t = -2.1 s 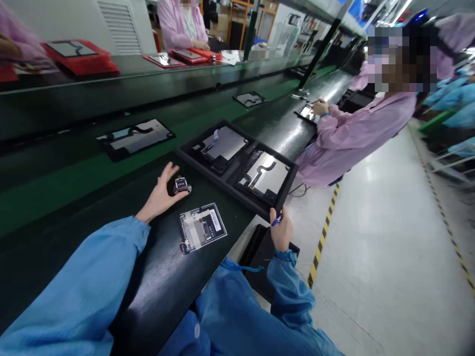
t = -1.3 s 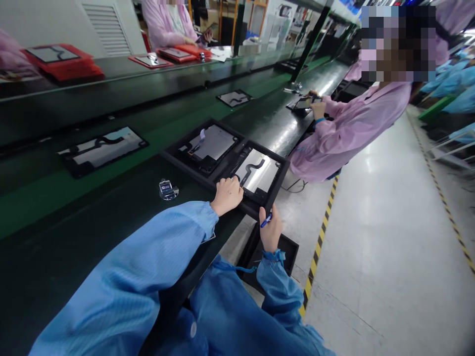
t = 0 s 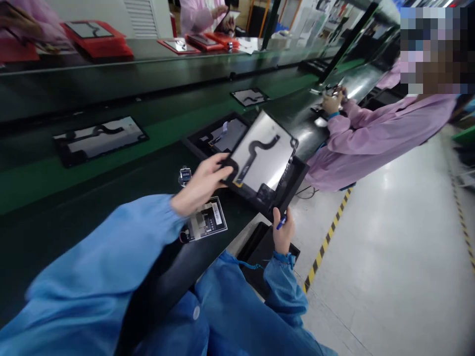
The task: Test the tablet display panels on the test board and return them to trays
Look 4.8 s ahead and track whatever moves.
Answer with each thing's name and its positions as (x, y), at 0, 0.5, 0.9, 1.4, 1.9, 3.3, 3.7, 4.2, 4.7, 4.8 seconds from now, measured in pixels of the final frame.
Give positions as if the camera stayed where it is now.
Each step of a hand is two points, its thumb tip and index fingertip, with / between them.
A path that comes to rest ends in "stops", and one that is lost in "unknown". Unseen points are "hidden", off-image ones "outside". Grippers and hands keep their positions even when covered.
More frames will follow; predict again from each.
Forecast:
tablet display panel: (261, 156) (121, 230) (131, 236) (129, 230) (129, 229) (125, 230) stops
blue pen: (282, 222) (249, 228) (197, 237) (160, 261) (159, 257) (197, 216) (196, 216) (195, 217) stops
test circuit board: (206, 220) (206, 220) (206, 220) (206, 220) (206, 220) (196, 224) stops
left hand: (230, 172)/(232, 159) (93, 273)/(88, 256) (76, 272)/(82, 261) (106, 263)/(113, 243) (105, 263)/(114, 245) (166, 232)/(170, 230) (169, 234)/(170, 238) (170, 235)/(171, 237) stops

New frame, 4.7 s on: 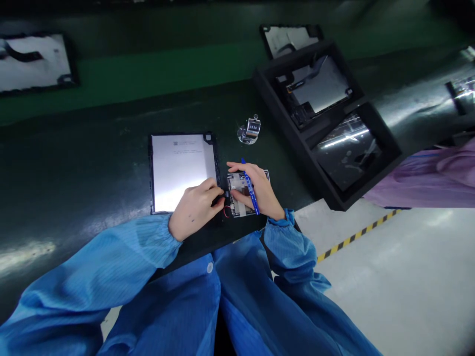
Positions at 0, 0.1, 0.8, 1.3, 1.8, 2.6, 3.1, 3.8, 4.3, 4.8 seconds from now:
tablet display panel: (184, 173) (184, 173) (184, 173) (246, 178) (184, 191) (186, 185) (184, 186) (184, 186) (195, 193) (197, 194)
blue pen: (250, 188) (248, 188) (235, 199) (291, 186) (251, 196) (266, 195) (234, 202) (225, 214) (254, 161) (250, 223)
left hand: (221, 194)/(221, 196) (222, 194)/(221, 196) (129, 194)/(142, 184) (188, 183)/(209, 185) (142, 174)/(165, 174) (141, 175)/(164, 175) (138, 182)/(165, 176) (137, 184)/(167, 179) (144, 189)/(175, 186) (135, 192)/(169, 188)
right hand: (233, 190)/(229, 172) (229, 190)/(228, 172) (221, 230)/(216, 168) (263, 170)/(267, 134) (230, 176)/(236, 148) (258, 180)/(257, 189) (213, 201)/(230, 157) (199, 208)/(226, 164) (228, 139)/(240, 148) (219, 200)/(229, 204)

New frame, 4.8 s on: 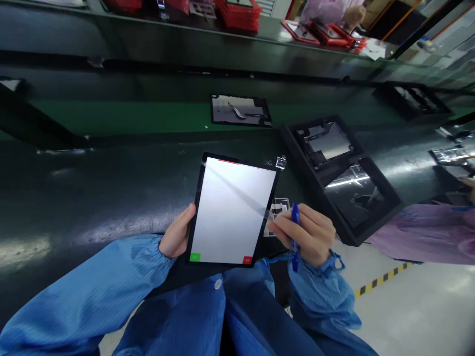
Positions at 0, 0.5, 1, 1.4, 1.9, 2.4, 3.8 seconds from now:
tablet display panel: (233, 211) (230, 215) (231, 220) (230, 221) (232, 213) (227, 212) (217, 197)
blue pen: (295, 235) (293, 208) (278, 177) (271, 162) (268, 166) (283, 172) (285, 219)
left hand: (199, 200)/(212, 202) (202, 201)/(214, 206) (198, 199)/(213, 203) (194, 198)/(213, 199) (197, 196)/(217, 198) (196, 192)/(210, 192) (178, 192)/(190, 191)
right hand: (269, 215)/(275, 219) (250, 204)/(265, 209) (254, 196)/(263, 150) (255, 160)/(253, 137) (250, 151)/(243, 152) (264, 152)/(257, 154) (278, 205)/(273, 205)

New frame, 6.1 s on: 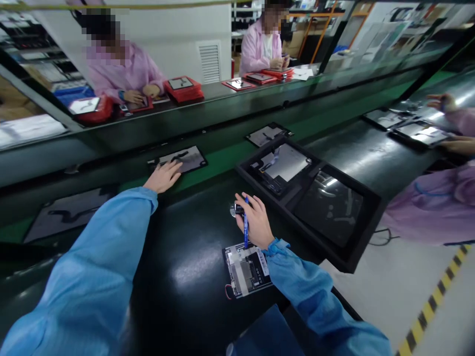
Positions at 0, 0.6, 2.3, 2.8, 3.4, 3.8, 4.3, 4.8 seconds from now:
tablet display panel: (180, 161) (112, 182) stops
tablet display panel: (329, 206) hidden (346, 210) (298, 197) (171, 278) (175, 269) (176, 264) (178, 263)
blue pen: (246, 222) (247, 217) (340, 238) (352, 337) (254, 290) (224, 323) (205, 311) (210, 303)
test circuit board: (249, 268) (249, 268) (249, 268) (249, 268) (244, 265) (230, 269) stops
left hand: (175, 174)/(178, 165) (76, 193)/(57, 187) (342, 207)/(330, 190) (246, 237)/(254, 233) (154, 266)/(154, 257) (139, 270)/(142, 252) (139, 270)/(150, 256) (141, 268)/(149, 252)
right hand: (238, 214)/(233, 203) (237, 210)/(235, 197) (324, 226)/(352, 207) (334, 274)/(342, 249) (236, 289)/(235, 258) (196, 298)/(204, 296) (178, 300)/(191, 314) (182, 286)/(197, 295)

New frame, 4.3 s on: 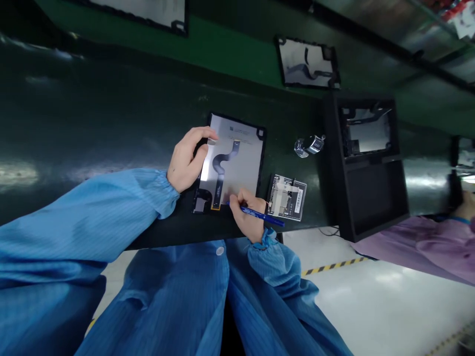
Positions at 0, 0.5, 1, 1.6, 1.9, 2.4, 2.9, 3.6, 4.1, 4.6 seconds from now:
tablet display panel: (232, 165) (232, 165) (230, 166) (241, 165) stops
blue pen: (260, 216) (277, 213) (267, 152) (311, 196) (297, 201) (297, 200) (297, 201) (296, 201) (297, 202) (293, 200)
left hand: (204, 148)/(218, 141) (205, 147)/(217, 136) (207, 143)/(217, 132) (267, 193)/(268, 187) (260, 193)/(264, 188) (261, 193)/(258, 193) stops
right hand: (233, 195)/(243, 211) (250, 187)/(257, 201) (242, 139)/(255, 140) (299, 180)/(301, 176) (292, 184)/(288, 181) (292, 184)/(289, 182) (292, 184)/(290, 182) (292, 184)/(289, 183) (288, 186)/(289, 183) (276, 194)/(286, 183)

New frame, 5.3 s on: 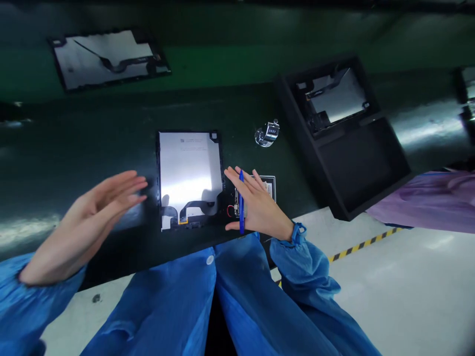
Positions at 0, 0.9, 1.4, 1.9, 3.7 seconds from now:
tablet display panel: (190, 179) (225, 176) (185, 185) (188, 182) (200, 192)
blue pen: (241, 202) (276, 182) (278, 200) (272, 198) (268, 165)
left hand: (142, 190)/(140, 173) (166, 158)/(181, 154) (149, 168)/(137, 164) (150, 167)/(167, 164) (159, 195)/(160, 196)
right hand: (225, 230)/(225, 172) (249, 165)/(254, 137) (269, 182)/(266, 184) (262, 184)/(260, 191) (247, 139)/(249, 146)

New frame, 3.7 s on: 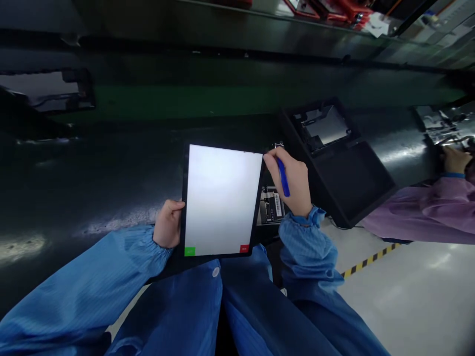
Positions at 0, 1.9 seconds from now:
tablet display panel: (222, 201) (223, 211)
blue pen: (283, 176) (266, 155)
left hand: (185, 203)/(187, 204) (188, 196)/(198, 191)
right hand: (266, 156)/(266, 161) (245, 132)/(235, 131)

